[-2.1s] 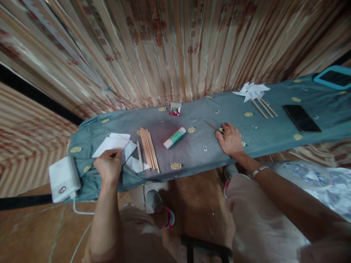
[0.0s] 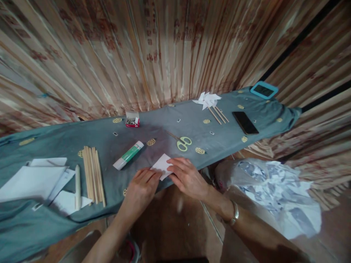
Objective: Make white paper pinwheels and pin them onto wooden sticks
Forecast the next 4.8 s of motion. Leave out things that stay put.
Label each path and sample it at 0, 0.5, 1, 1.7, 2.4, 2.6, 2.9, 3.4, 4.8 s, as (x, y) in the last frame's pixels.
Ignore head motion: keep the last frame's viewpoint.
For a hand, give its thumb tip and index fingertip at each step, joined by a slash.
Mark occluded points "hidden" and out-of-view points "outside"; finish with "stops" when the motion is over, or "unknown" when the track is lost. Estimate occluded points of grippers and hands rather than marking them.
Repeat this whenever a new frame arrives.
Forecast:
left hand: (159, 176)/(163, 173) (156, 176)/(159, 171) (157, 173)/(160, 167) (166, 185)/(171, 172) (169, 187)/(170, 171) (169, 187)/(170, 171) (167, 189)/(168, 172) (151, 192)/(154, 177) (160, 179)/(166, 174)
right hand: (171, 174)/(166, 171) (174, 166)/(170, 164) (173, 163)/(173, 166) (172, 160)/(172, 163) (172, 160)/(172, 160) (171, 161)/(170, 158) (170, 166)/(170, 156) (182, 165)/(177, 156) (176, 180)/(164, 179)

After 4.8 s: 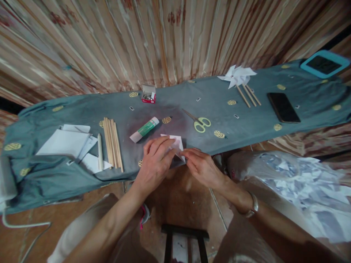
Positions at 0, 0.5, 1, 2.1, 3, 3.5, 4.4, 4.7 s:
white paper square: (175, 145) (174, 148) (169, 151) (170, 148) (171, 147) (170, 150) (170, 151) (168, 145)
left hand: (173, 155)/(179, 151) (170, 160)/(173, 158) (163, 160)/(165, 159) (173, 170)/(176, 155) (171, 170)/(175, 154) (157, 174)/(165, 160) (148, 176)/(157, 163) (153, 170)/(153, 153)
right hand: (189, 159)/(176, 156) (188, 154)/(178, 152) (180, 151)/(179, 154) (177, 147)/(177, 146) (176, 150)/(175, 142) (186, 147)/(183, 140) (190, 141)/(183, 141) (183, 147)/(183, 140)

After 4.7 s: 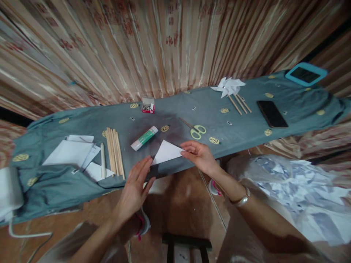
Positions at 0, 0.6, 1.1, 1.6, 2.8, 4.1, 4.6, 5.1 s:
white paper square: (166, 153) (168, 147) (169, 150) (152, 138) (161, 134) (145, 130) stops
green-handled scissors: (193, 129) (193, 129) (193, 128) (186, 127) (181, 133) (168, 160) stops
left hand: (153, 177)/(153, 160) (158, 153)/(159, 154) (165, 151)/(163, 152) (146, 138)/(144, 138) (154, 137)/(153, 138) (137, 133)/(138, 136) stops
right hand: (180, 154)/(181, 147) (183, 147)/(182, 144) (196, 132)/(195, 126) (191, 132)/(191, 128) (175, 137)/(177, 134) (165, 172)/(160, 163) stops

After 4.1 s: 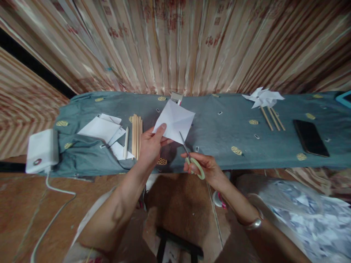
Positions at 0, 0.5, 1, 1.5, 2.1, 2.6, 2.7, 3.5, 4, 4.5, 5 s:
white paper square: (175, 121) (175, 120) (175, 121) (177, 123) (179, 125) (179, 125) (179, 125) (178, 126) (167, 122) (188, 148) (190, 134)
green-handled scissors: (189, 156) (189, 155) (188, 155) (188, 154) (189, 153) (189, 153) (189, 153) (188, 153) (195, 159) (212, 141) (210, 138)
left hand: (168, 123)/(166, 126) (168, 122)/(166, 126) (168, 123)/(167, 127) (170, 123)/(168, 128) (173, 125)/(170, 130) (172, 126)/(171, 131) (172, 126)/(170, 130) (172, 126)/(170, 130) (161, 122)/(161, 123) (186, 142)/(183, 143) (198, 145)/(192, 143)
right hand: (188, 166)/(181, 157) (186, 168)/(181, 157) (185, 168)/(182, 157) (186, 167)/(182, 157) (185, 166)/(183, 155) (185, 165)/(183, 156) (185, 165)/(183, 156) (184, 166)/(182, 157) (194, 173)/(189, 167) (201, 155)/(205, 144) (195, 147)/(203, 138)

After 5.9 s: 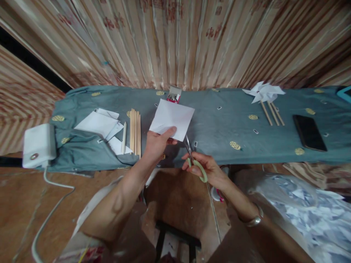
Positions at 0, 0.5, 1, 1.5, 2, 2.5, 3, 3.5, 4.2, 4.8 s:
white paper square: (172, 120) (176, 123) (177, 124) (176, 123) (177, 123) (176, 123) (178, 124) (180, 125) stops
left hand: (178, 128)/(174, 126) (182, 131)/(178, 130) (182, 132)/(179, 130) (182, 132)/(179, 130) (182, 133)/(178, 130) (181, 133)/(178, 130) (184, 134)/(179, 130) (185, 137)/(180, 131) stops

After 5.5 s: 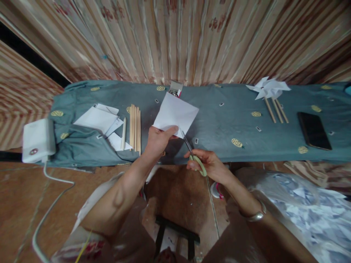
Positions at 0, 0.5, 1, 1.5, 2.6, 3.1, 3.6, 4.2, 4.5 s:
white paper square: (175, 115) (194, 137) (207, 134) (217, 125) (174, 114) (177, 116) stops
green-handled scissors: (192, 153) (224, 127) (230, 124) (240, 122) (196, 149) (194, 150) stops
left hand: (180, 127)/(176, 126) (191, 142)/(191, 140) (195, 145)/(191, 150) (203, 145)/(201, 143) (167, 112)/(174, 112) (171, 115)/(177, 113) (172, 116)/(177, 114) stops
right hand: (187, 163)/(187, 160) (210, 136)/(213, 129) (214, 131)/(220, 126) (222, 124)/(229, 124) (193, 161)/(187, 156) (191, 161)/(187, 158) (190, 161)/(186, 157) stops

